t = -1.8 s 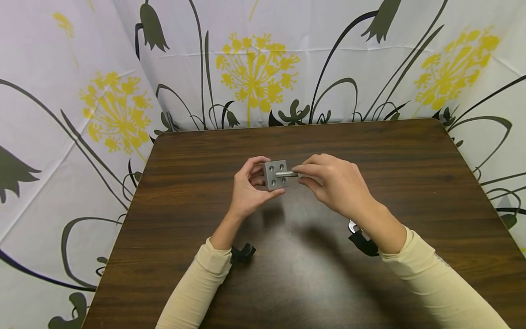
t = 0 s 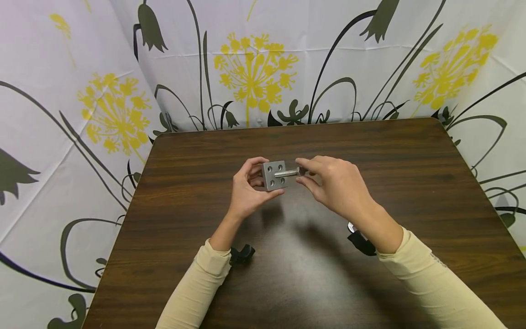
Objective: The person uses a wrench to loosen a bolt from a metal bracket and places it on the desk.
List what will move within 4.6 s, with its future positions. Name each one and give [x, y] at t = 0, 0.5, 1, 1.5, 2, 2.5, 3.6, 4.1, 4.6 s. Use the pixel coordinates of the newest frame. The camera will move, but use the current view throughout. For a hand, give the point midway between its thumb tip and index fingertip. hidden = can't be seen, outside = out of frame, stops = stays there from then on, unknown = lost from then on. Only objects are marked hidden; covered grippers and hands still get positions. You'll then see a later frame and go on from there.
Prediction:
silver bolt: [287, 174] [288, 174] [288, 173] [288, 175] [287, 173] [287, 175] [289, 173] [306, 161] [316, 170]
right hand: [286, 173] [285, 175] [286, 174] [286, 176] [286, 173] [286, 173] [291, 177] [304, 173] [309, 181]

